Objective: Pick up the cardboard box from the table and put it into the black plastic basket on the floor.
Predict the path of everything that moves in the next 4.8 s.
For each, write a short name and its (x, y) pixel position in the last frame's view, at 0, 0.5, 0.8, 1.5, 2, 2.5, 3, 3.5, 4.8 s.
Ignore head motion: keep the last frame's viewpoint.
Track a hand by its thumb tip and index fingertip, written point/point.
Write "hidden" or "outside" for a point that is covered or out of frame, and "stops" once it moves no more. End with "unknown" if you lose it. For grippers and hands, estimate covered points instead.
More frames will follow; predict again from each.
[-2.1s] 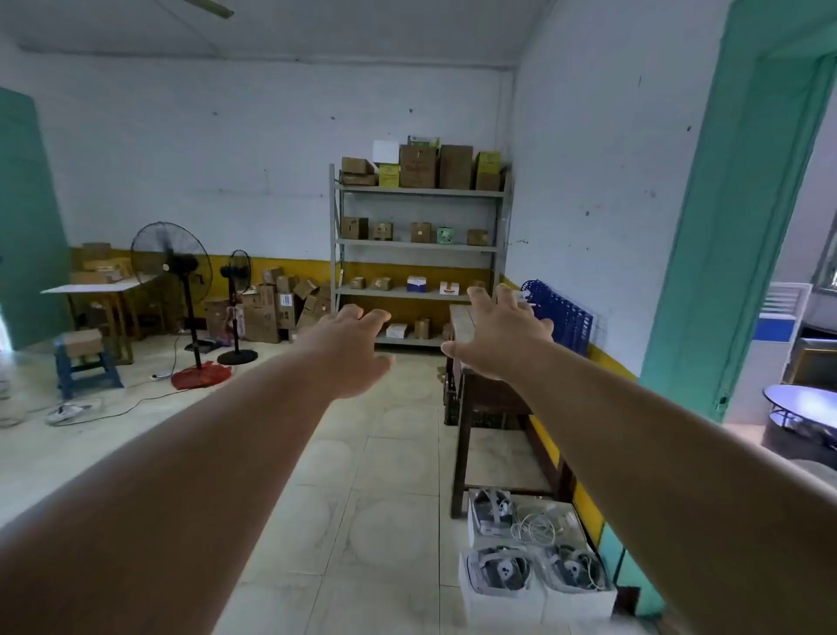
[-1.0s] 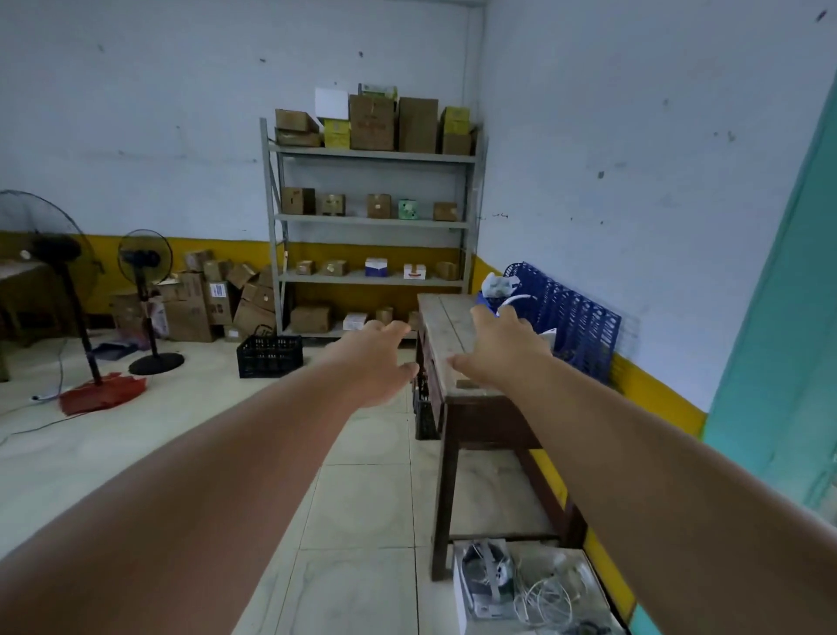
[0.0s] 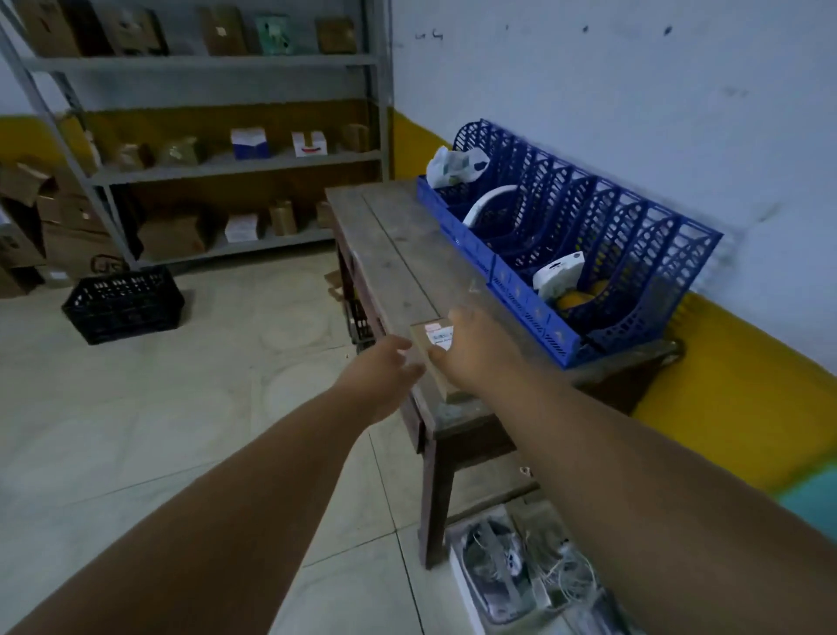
flat cardboard box with white label and red sticker at top: (442, 359) (453, 347) (411, 305) outside outside outside outside outside (27, 204)
left hand: (425, 362)/(411, 343) (447, 351)/(430, 344) (381, 296)/(371, 298) outside (1, 198)/outside outside outside outside (54, 248)/(52, 251)
right hand: (428, 344)/(448, 315) (462, 348)/(473, 341) (419, 299)/(433, 307) outside/(16, 202) (40, 179)/(57, 176) outside outside/(11, 162) (15, 156)/(27, 156) (76, 245)/(82, 248)

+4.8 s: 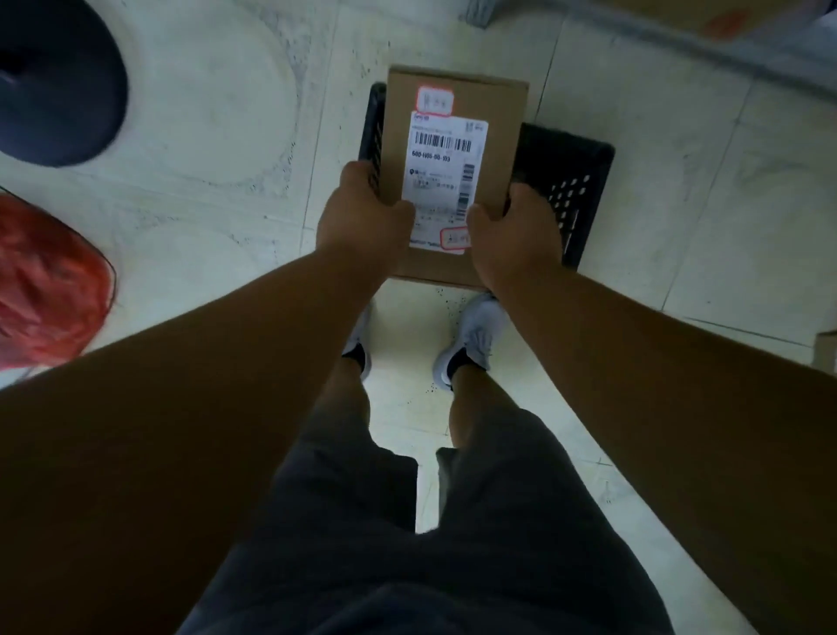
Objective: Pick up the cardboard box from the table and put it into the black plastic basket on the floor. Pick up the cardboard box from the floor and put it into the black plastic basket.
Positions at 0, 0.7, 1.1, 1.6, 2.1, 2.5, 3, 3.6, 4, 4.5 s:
flat cardboard box with white label and red sticker at top: (446, 177) (414, 206) (411, 206) (415, 262) (415, 262) (415, 262) (415, 262) hidden hidden hidden
right hand: (476, 202)/(485, 202) (426, 218)/(432, 226) (417, 212)/(420, 214) (430, 214)/(440, 206) (707, 80)/outside unknown

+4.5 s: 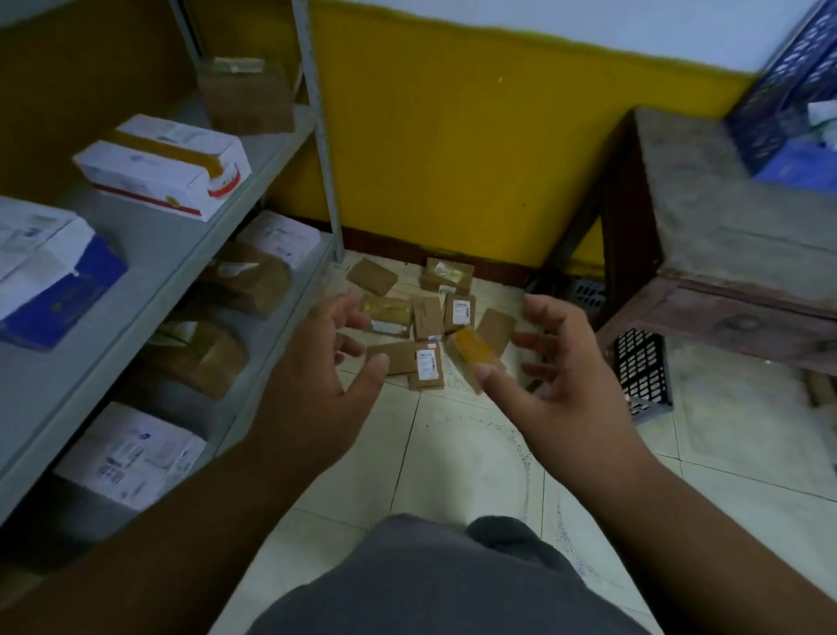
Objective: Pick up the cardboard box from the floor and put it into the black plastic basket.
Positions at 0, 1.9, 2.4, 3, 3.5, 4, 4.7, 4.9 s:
flat cardboard box with white label and two lower red stickers: (394, 357) hidden hidden (373, 347) (354, 209) (343, 166) (295, 231) (270, 285)

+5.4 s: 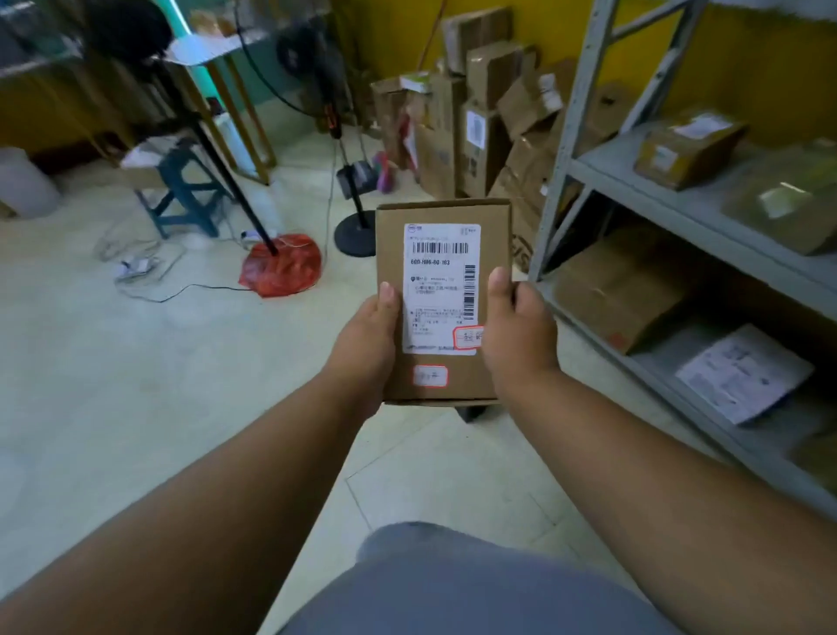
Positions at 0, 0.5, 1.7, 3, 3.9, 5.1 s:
flat cardboard box with white label and two lower red stickers: (443, 302) (343, 264) (445, 177) (459, 355) stops
left hand: (389, 284)/(417, 295) (287, 250)/(323, 269) (409, 165)/(423, 160) (441, 348)/(441, 352) (443, 331)/(452, 331) (419, 93)/(438, 73)
right hand: (498, 264)/(484, 303) (376, 224)/(373, 259) (456, 184)/(465, 184) (463, 358)/(460, 364) (458, 336)/(469, 338) (419, 109)/(463, 83)

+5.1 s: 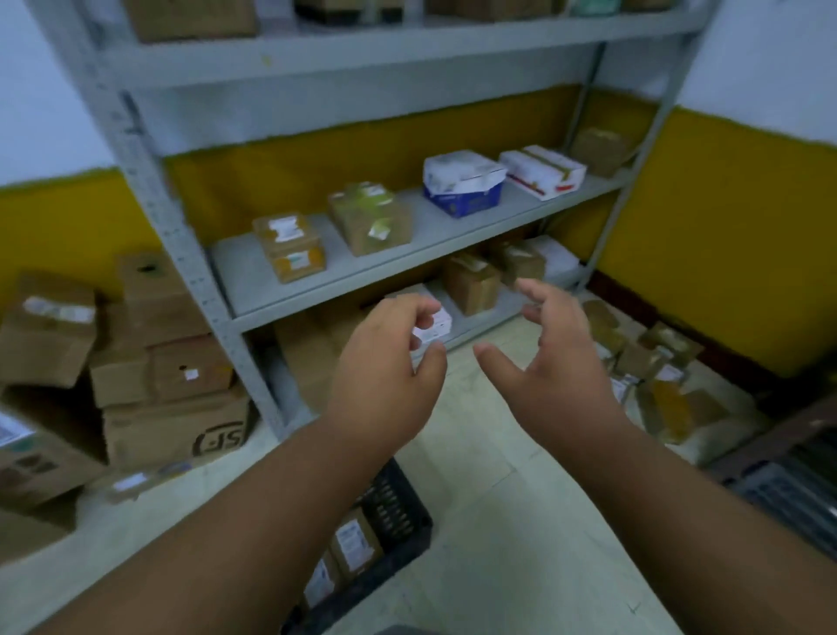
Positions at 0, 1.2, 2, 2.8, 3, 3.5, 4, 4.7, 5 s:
flat cardboard box with white label and slightly open lid: (705, 407) (705, 407) (705, 407) (705, 407) (705, 407) (705, 407) (706, 387) (821, 165) (825, 107)
left hand: (440, 340)/(444, 303) (784, 261)/(792, 232) (770, 213)/(776, 201) (754, 283)/(754, 284) (730, 324)/(732, 325) (697, 386)/(694, 385) (702, 377)/(698, 375) (809, 167)/(813, 148) (807, 103)/(812, 85)
right hand: (474, 344)/(513, 277) (810, 268)/outside (805, 216)/(820, 215) (753, 295)/(767, 308) (725, 331)/(736, 341) (695, 406)/(707, 420) (712, 391)/(709, 397) (821, 166)/outside (832, 105)/outside

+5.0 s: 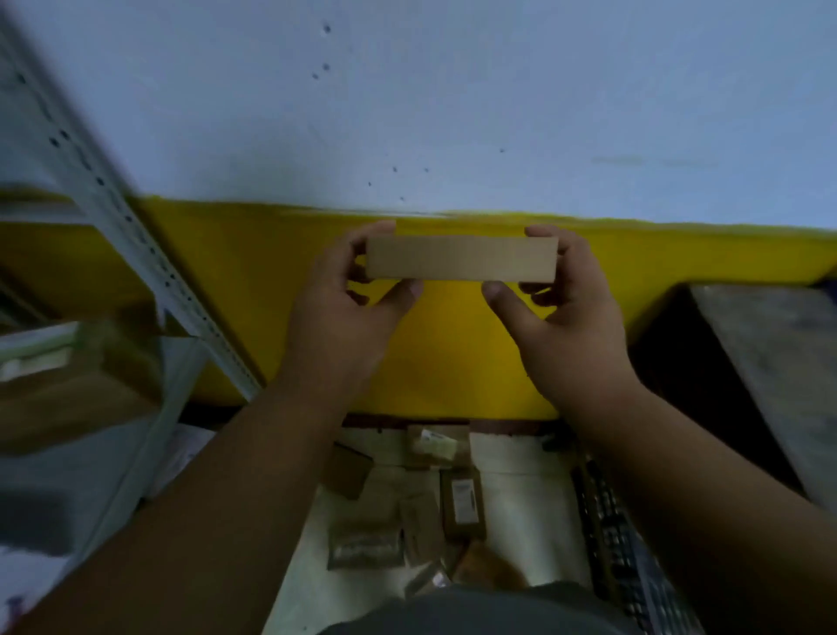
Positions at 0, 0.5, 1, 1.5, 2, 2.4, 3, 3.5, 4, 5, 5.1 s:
flat cardboard box with white label and slightly open lid: (460, 258) (356, 227) (526, 123) outside hidden hidden hidden hidden hidden hidden hidden
left hand: (421, 278)/(398, 224) (271, 172)/(278, 152) (409, 176)/(403, 129) outside unknown
right hand: (487, 280)/(522, 235) (420, 171)/(437, 150) (669, 71)/(601, 73) outside unknown

